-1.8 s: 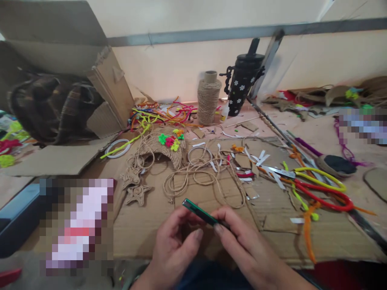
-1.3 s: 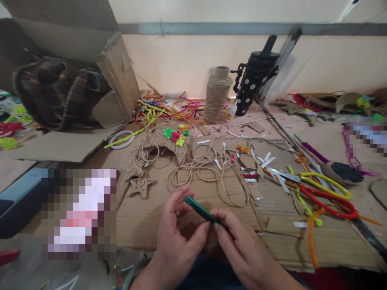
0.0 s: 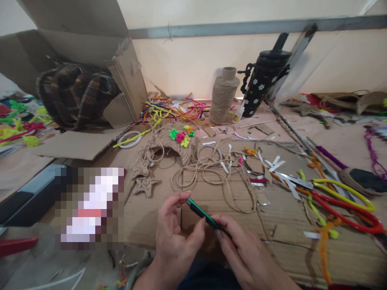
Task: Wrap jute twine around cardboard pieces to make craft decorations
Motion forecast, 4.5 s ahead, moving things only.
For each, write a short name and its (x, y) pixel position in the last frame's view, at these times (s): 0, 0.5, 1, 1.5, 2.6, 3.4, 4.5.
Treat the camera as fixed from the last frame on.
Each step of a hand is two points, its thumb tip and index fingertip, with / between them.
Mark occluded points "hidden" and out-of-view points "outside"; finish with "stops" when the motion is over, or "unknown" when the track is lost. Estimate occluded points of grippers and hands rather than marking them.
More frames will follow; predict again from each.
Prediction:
green utility knife: (210, 221) (227, 223) (234, 219) (232, 221) (228, 228) (228, 226) (233, 222)
left hand: (200, 217)/(182, 196) (197, 216)/(198, 207) (201, 226)/(206, 220) (202, 221)/(193, 199) (200, 214)/(187, 196) (194, 208)/(193, 196) (202, 222)/(205, 205)
right hand: (220, 234)/(204, 225) (236, 227)/(228, 221) (253, 220)/(238, 211) (245, 225)/(237, 220) (237, 241)/(230, 232) (235, 239)/(227, 229) (235, 229)/(231, 221)

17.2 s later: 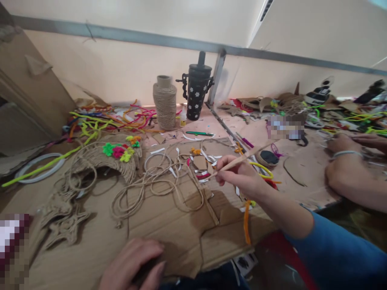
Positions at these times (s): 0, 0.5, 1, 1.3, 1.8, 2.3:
long wooden stick wrapped in brown tape: (251, 153) (245, 199) (238, 204) (238, 206) (239, 207) (242, 151)
right hand: (216, 177)/(218, 172) (184, 216)/(182, 220) (184, 213)/(181, 219) (187, 221)/(184, 227) (184, 223)/(181, 227) (206, 171)/(207, 182)

